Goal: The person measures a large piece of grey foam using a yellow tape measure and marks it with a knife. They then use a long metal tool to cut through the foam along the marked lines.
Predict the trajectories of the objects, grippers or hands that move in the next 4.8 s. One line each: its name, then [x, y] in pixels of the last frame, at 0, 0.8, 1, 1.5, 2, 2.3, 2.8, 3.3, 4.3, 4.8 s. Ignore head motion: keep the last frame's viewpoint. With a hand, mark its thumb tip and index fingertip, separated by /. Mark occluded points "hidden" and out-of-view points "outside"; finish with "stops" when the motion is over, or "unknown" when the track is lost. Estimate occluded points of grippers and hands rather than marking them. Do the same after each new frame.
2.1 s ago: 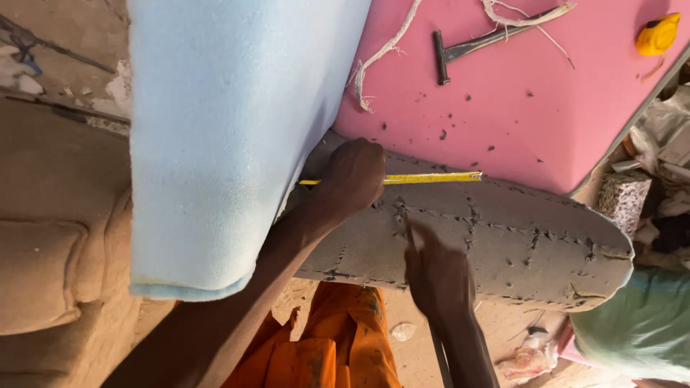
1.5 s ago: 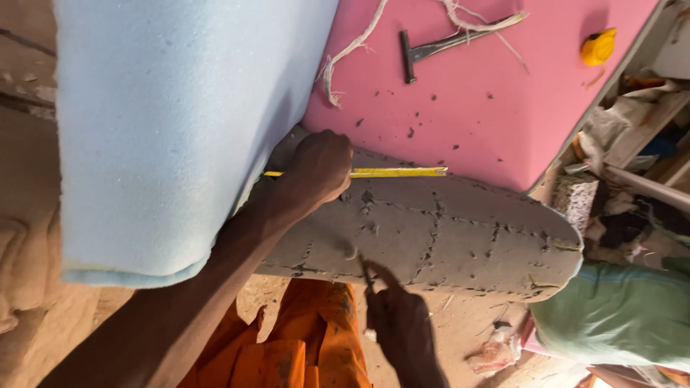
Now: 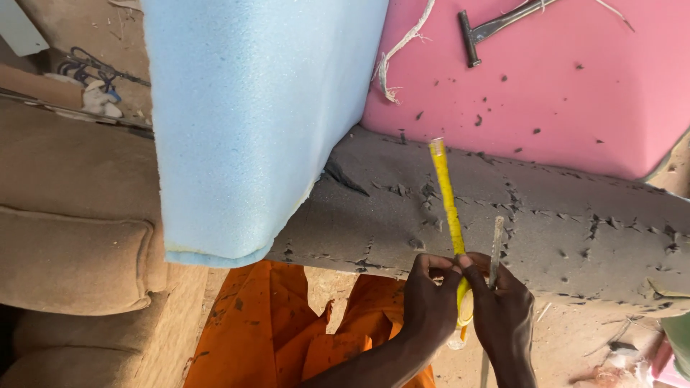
yellow tape measure: [461, 289] [489, 243] [490, 237] [484, 229] [493, 254] [491, 270] [487, 247] [480, 218] [476, 214] [477, 213]
long thin metal saw blade: [493, 280] [498, 203] [497, 199] [489, 190] [508, 213] [513, 241] [497, 215] [528, 226] [521, 215] [519, 212]
left hand: [461, 262]/[452, 268] [316, 219]/[351, 180] [325, 209]/[349, 173] [331, 208]/[345, 179] [331, 205]/[347, 180] [324, 212]/[361, 158] [347, 258]/[349, 166] [333, 202]/[353, 169] [332, 213]/[342, 188] [330, 213]/[341, 188]
right hand: [464, 262]/[463, 258] [476, 207]/[504, 237] [475, 197]/[485, 214] [468, 192]/[498, 219] [482, 212]/[485, 225] [486, 232]/[480, 245] [478, 213]/[490, 227] [460, 186]/[489, 204] [453, 184]/[494, 199] [453, 179]/[488, 197]

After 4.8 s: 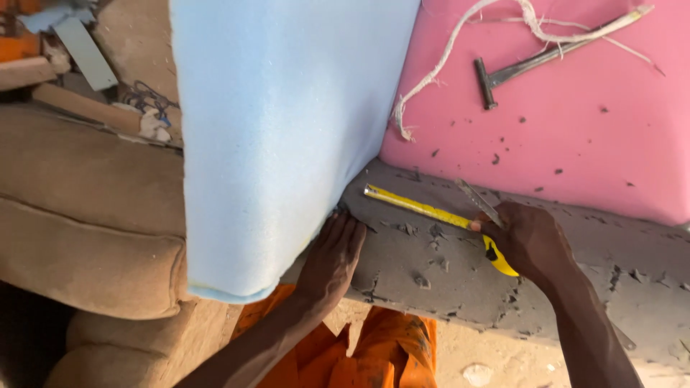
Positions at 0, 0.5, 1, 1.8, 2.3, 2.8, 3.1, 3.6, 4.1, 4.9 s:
yellow tape measure: [495, 255] [499, 254] [495, 255] [497, 260] [498, 260] [515, 268] [531, 277] [546, 283] [529, 289] [545, 294]
long thin metal saw blade: [539, 259] [544, 256] [534, 255] [508, 228] [507, 228] [530, 237] [551, 248] [568, 254] [552, 261] [571, 266]
left hand: [350, 243]/[362, 221] [352, 237]/[362, 219] [344, 240]/[365, 217] [345, 251]/[365, 220] [352, 264]/[367, 225] [363, 280]/[389, 229] [415, 288]/[446, 236] [423, 256]/[440, 228] [411, 285]/[446, 233] [407, 269]/[438, 233]
right hand: [472, 220]/[507, 240] [478, 220]/[519, 238] [474, 220]/[514, 240] [479, 224]/[516, 247] [482, 225]/[518, 247] [500, 229]/[536, 258] [526, 239]/[526, 240] [542, 243]/[544, 249] [525, 254]/[531, 248] [544, 256]/[541, 258]

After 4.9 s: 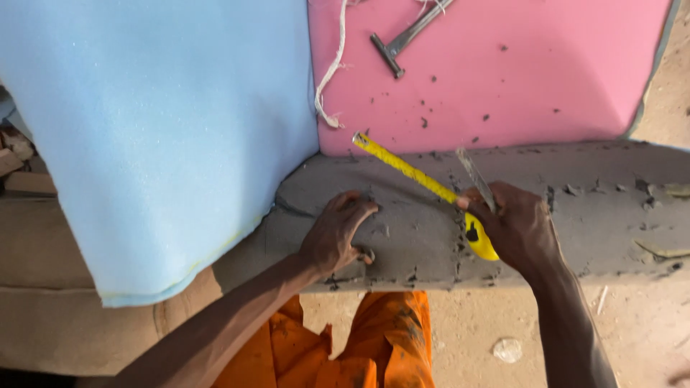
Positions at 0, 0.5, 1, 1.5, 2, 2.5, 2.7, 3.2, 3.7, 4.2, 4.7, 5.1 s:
yellow tape measure: [477, 236] [476, 233] [464, 241] [467, 241] [451, 220] [446, 205] [449, 198] [429, 223] [421, 224] [414, 224] stops
long thin metal saw blade: [491, 203] [489, 198] [478, 206] [474, 204] [445, 178] [439, 162] [443, 158] [419, 189] [455, 212] [409, 194] stops
left hand: [362, 253]/[376, 210] [371, 259]/[377, 206] [373, 267]/[377, 209] [373, 265]/[377, 208] [383, 243]/[380, 210] [373, 221]/[373, 214] [371, 225]/[371, 211] [340, 254]/[325, 241] [366, 241]/[342, 207] [390, 245]/[360, 208] stops
right hand: [462, 200]/[468, 204] [458, 197]/[465, 197] [447, 203]/[456, 207] [447, 205]/[486, 224] [415, 200]/[442, 192] [414, 185]/[432, 176] [417, 178]/[437, 173] [399, 200]/[438, 200] [391, 205]/[423, 209] [390, 199]/[424, 209] [389, 200]/[413, 212] [392, 202]/[426, 207]

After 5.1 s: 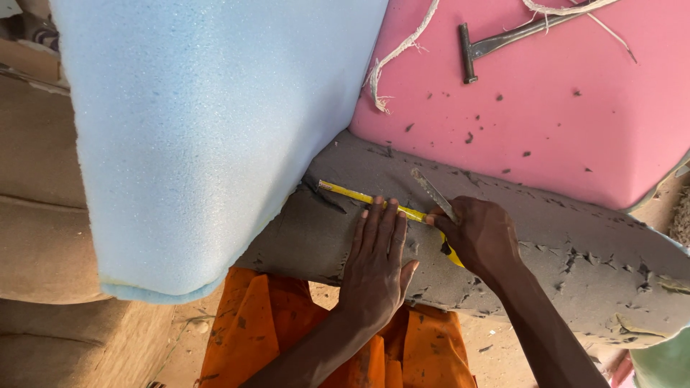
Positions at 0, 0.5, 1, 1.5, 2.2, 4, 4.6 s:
yellow tape measure: [450, 249] [453, 248] [448, 247] [450, 238] [455, 230] [428, 191] [433, 183]
long thin metal saw blade: [451, 213] [448, 208] [442, 206] [417, 171] [395, 85] [378, 66] [399, 35]
left hand: [420, 260]/[404, 214] [419, 262]/[402, 211] [427, 268]/[409, 211] stops
right hand: [428, 215]/[462, 233] [424, 213]/[451, 232] [425, 211]/[449, 226] [386, 179]/[428, 179] [344, 176]/[320, 179] [365, 163]/[332, 160] [370, 138]/[338, 131]

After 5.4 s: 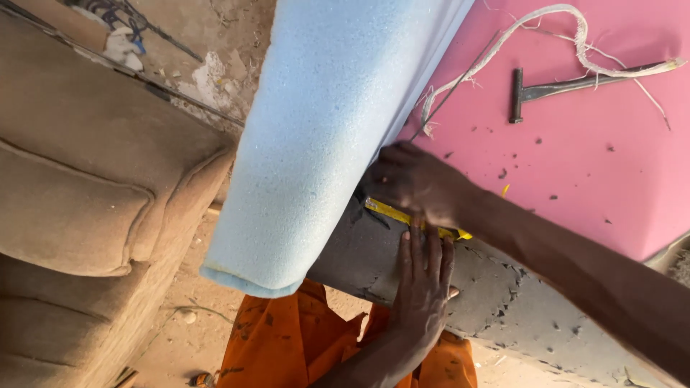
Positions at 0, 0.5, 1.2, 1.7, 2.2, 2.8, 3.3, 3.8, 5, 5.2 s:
yellow tape measure: [457, 232] [473, 215] [469, 279] [446, 275] [468, 268] [494, 200] [461, 196] [471, 196] [494, 206] [495, 207]
long thin metal saw blade: [444, 99] [582, 173] [474, 295] [482, 324] [534, 268] [597, 274] [642, 310] [621, 262] [558, 216] [556, 214]
left hand: [460, 293]/[448, 233] [457, 293]/[453, 235] [455, 272]/[464, 251] [449, 271]/[436, 252] [480, 270]/[471, 260] [489, 196]/[480, 196] [459, 193]/[456, 187] [463, 191]/[457, 192] [494, 190]/[485, 198] [491, 195]/[484, 202]
right hand: [401, 203]/[370, 174] [474, 168]/[483, 161] [448, 285]/[475, 285] [455, 298]/[465, 278] [520, 243]/[499, 251] [586, 222]/[578, 239] [636, 255]/[622, 262] [593, 251]/[586, 246] [543, 215]/[544, 226] [541, 215]/[544, 227]

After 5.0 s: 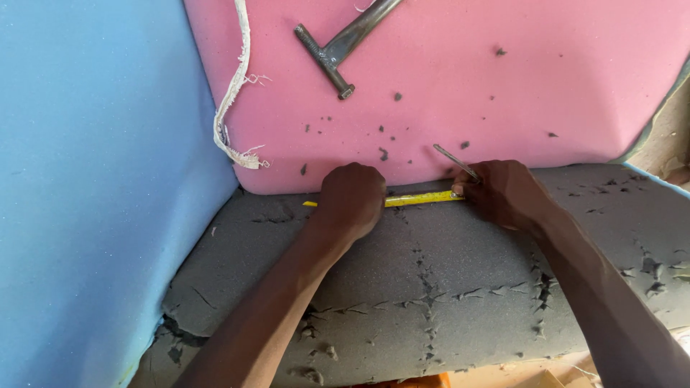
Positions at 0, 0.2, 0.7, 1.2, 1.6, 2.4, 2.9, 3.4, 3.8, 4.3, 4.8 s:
yellow tape measure: [390, 202] [393, 202] [393, 202] [392, 202] [391, 202] [393, 202] [395, 204] [449, 184] [423, 193] [422, 196] [420, 199]
long thin metal saw blade: [474, 175] [469, 176] [471, 172] [569, 212] [616, 232] [627, 219] [661, 238] [564, 187] [610, 194] [591, 195] [582, 190]
left hand: [377, 187]/[375, 197] [381, 190]/[379, 200] [381, 192]/[378, 205] [374, 199]/[372, 200] [374, 197]/[379, 206] [377, 187]/[373, 201] [374, 193]/[377, 206] [431, 179]/[428, 184] [410, 189]/[405, 188] [411, 195]/[407, 197] [403, 197]/[399, 204]
right hand: [455, 184]/[465, 194] [450, 188]/[462, 198] [448, 172]/[459, 186] [494, 156]/[494, 183] [496, 186]/[503, 185] [477, 196]/[483, 203] [508, 209]/[497, 213] [489, 178]/[483, 171] [527, 182]/[519, 175] [516, 174]/[506, 169] [553, 188]/[557, 186]

